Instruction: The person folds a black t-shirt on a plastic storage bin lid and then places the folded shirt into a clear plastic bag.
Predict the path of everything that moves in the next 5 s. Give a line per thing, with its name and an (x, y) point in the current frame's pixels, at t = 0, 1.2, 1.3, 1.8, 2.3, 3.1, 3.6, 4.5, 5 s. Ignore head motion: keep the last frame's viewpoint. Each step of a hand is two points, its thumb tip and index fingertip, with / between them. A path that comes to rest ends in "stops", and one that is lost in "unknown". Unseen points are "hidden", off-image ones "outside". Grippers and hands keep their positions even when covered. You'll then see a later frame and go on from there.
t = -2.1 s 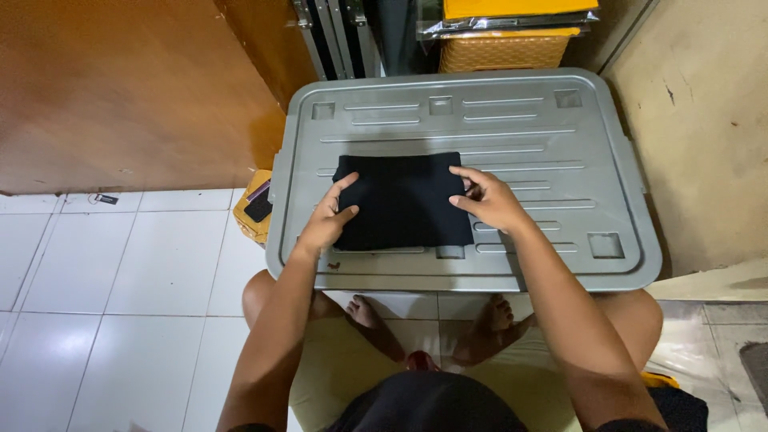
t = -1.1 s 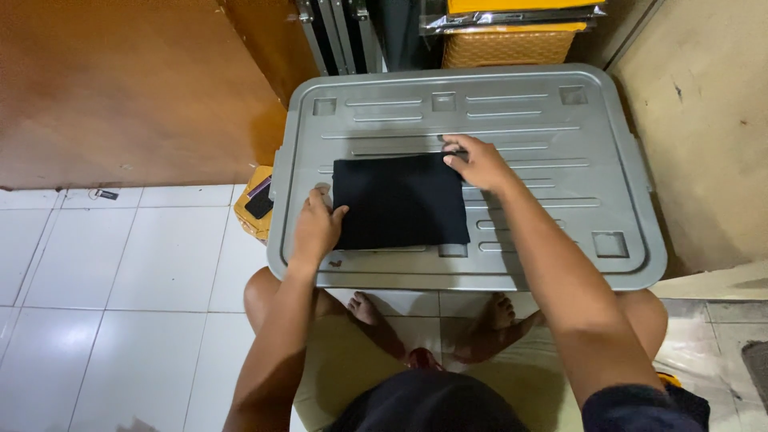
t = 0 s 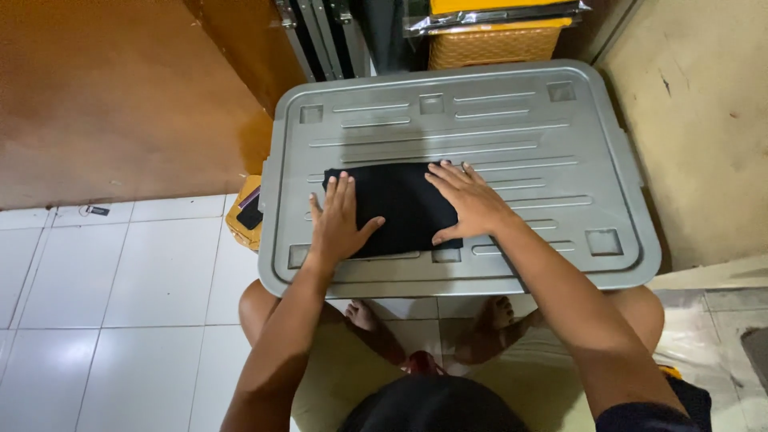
folded black t-shirt: (394, 209) (429, 199) (439, 198) stops
left hand: (384, 219)/(352, 179) (465, 224)/(443, 180) (474, 226)/(452, 181) (473, 203)/(462, 183) (524, 137)/(501, 157) (502, 140)/(477, 155) (441, 147)/(425, 155) (426, 202)/(389, 168) (437, 203)/(412, 166)
right hand: (429, 245)/(425, 177) (471, 188)/(469, 156) (480, 188)/(481, 155) (491, 177)/(518, 157) (491, 185)/(520, 166) (497, 175)/(499, 190) (495, 175)/(502, 183) (467, 196)/(477, 156) (446, 209)/(452, 170)

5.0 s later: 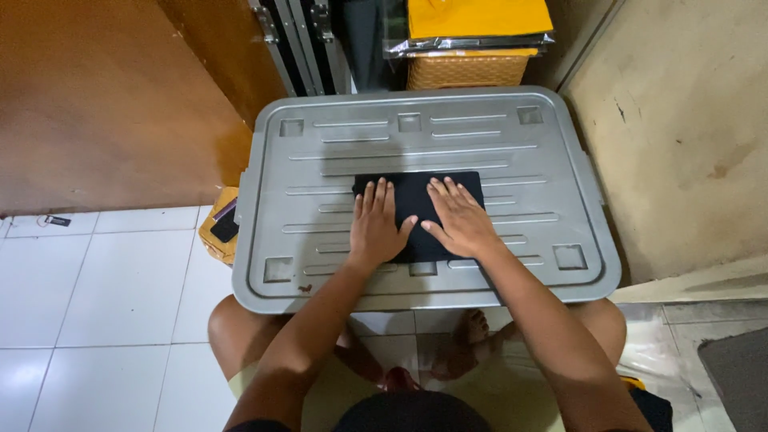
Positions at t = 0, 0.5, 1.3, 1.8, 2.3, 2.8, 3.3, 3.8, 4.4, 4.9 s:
folded black t-shirt: (419, 217) (419, 218) (419, 218) (424, 214) (420, 217) (419, 218) (422, 218) (421, 216) (407, 215) (420, 201)
left hand: (414, 219)/(390, 183) (405, 236)/(367, 191) (411, 221)/(369, 184) (403, 219)/(364, 183) (429, 246)/(402, 193) (421, 277)/(384, 202) (461, 276)/(444, 222) (472, 269)/(449, 220) (430, 216)/(432, 206) (371, 158)/(383, 152)
right hand: (423, 225)/(429, 188) (446, 257)/(457, 192) (434, 228)/(447, 188) (477, 197)/(487, 169) (438, 245)/(439, 190) (454, 259)/(458, 190) (469, 214)/(487, 185) (460, 203)/(475, 165) (467, 174)/(464, 159) (451, 203)/(457, 178)

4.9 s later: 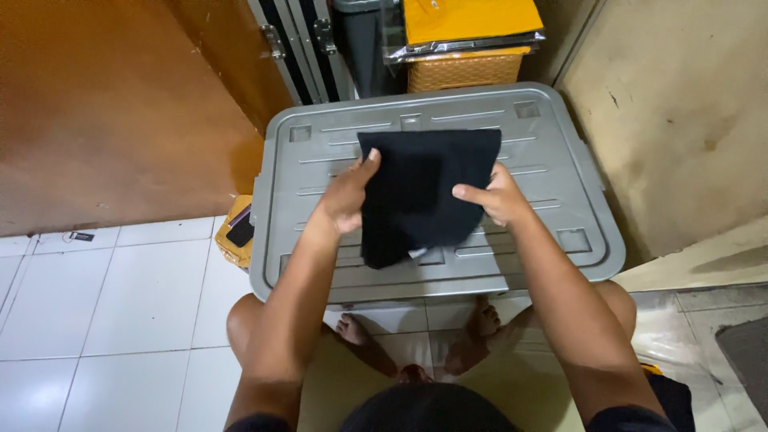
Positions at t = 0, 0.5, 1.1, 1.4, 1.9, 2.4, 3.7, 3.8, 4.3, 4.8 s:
folded black t-shirt: (425, 192) (414, 219) (414, 217) (415, 218) (413, 214) (420, 216) stops
clear plastic bag: hidden hidden hidden hidden hidden hidden hidden hidden (702, 396) (493, 284)
left hand: (376, 152)/(387, 147) (380, 194)/(360, 166) (400, 190)/(387, 163) (394, 187)/(367, 165) (391, 227)/(367, 194) (436, 282)/(414, 232) (435, 264)/(419, 224) (436, 266)/(418, 225) (433, 267)/(414, 229) (428, 265)/(411, 231)
right hand: (454, 192)/(459, 168) (433, 193)/(446, 163) (402, 190)/(400, 165) (424, 176)/(441, 152) (441, 218)/(459, 185) (481, 283)/(481, 261) (609, 345)/(609, 342) (614, 351)/(614, 348) (666, 331)/(672, 329) (587, 248)/(577, 278)

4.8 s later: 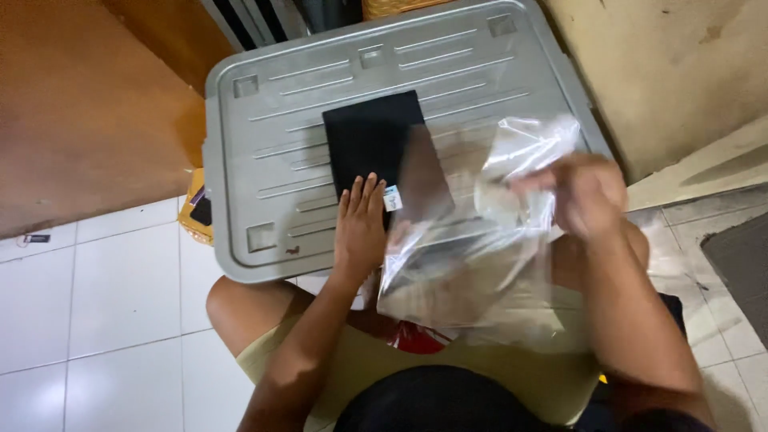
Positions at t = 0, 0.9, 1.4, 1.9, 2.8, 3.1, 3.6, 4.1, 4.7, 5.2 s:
clear plastic bag: (474, 228) (427, 156) (399, 151) (397, 151) (399, 144) (408, 140) (409, 136) (413, 134) (397, 115) (398, 125)
left hand: (405, 217)/(381, 182) (354, 190)/(359, 163) (405, 209)/(407, 148) (296, 137)/(318, 122) (327, 164)/(306, 140) (314, 162)/(304, 139) (360, 154)/(331, 131) (337, 147)/(313, 123) (308, 130)/(312, 128) (331, 144)/(313, 142)
right hand: (576, 171)/(566, 207) (447, 130)/(462, 102) (407, 133)/(421, 109) (439, 108)/(443, 87) (474, 111)/(465, 84) (490, 91)/(481, 68) (481, 125)/(472, 93) (485, 116)/(475, 88) (473, 111)/(494, 96) (494, 84)/(506, 71)

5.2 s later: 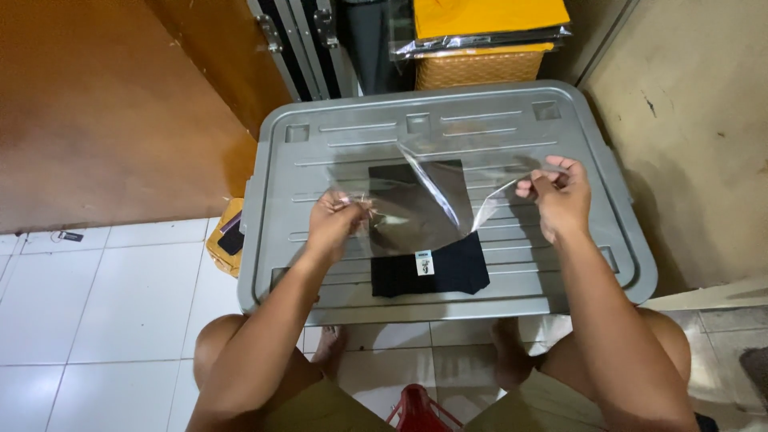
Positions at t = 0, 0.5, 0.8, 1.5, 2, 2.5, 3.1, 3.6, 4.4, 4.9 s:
clear plastic bag: (438, 198) (439, 192) (438, 190) (416, 196) (416, 197) (441, 145) (419, 183) (417, 175) (414, 184) (410, 190)
left hand: (371, 207)/(354, 203) (366, 201)/(372, 204) (366, 204)/(366, 199) (406, 229)/(385, 180) (400, 224)/(389, 208) (373, 212)/(351, 177) (404, 223)/(348, 176) (332, 192)/(319, 186) (401, 238)/(400, 228) (412, 242)/(406, 244)
right hand: (538, 172)/(550, 162) (540, 171)/(550, 163) (545, 168)/(553, 160) (406, 246)/(410, 190) (444, 210)/(442, 205) (479, 179)/(499, 146) (448, 216)/(455, 184) (457, 217)/(457, 205) (416, 244)/(425, 214) (403, 243)/(407, 243)

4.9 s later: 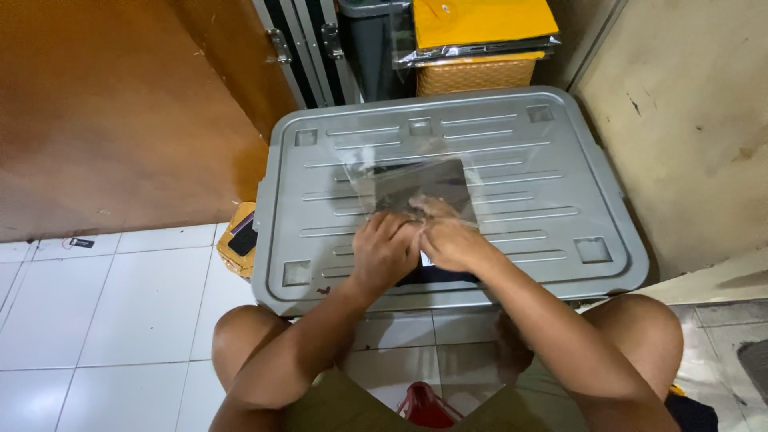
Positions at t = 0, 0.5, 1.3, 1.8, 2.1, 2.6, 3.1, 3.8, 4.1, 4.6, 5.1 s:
clear plastic bag: (418, 180) (424, 189) (437, 231) (434, 233) (443, 240) stops
left hand: (420, 228)/(414, 231) (433, 242)/(438, 244) (323, 172)/(313, 161) (323, 170)/(331, 154) (335, 175)/(346, 157) (340, 176)/(349, 158) (348, 177)/(348, 152) (338, 174)/(344, 155) (346, 168)/(348, 169) (339, 170)/(341, 172) (339, 173)/(343, 176)
right hand: (411, 230)/(415, 232) (384, 207)/(392, 174) (384, 191)/(385, 159) (382, 207)/(364, 189) (376, 207)/(351, 183) (378, 198)/(346, 180) (379, 201)/(351, 183) (383, 216)/(355, 178) (389, 212)/(357, 184) (390, 215)/(350, 185) (380, 210)/(376, 177)

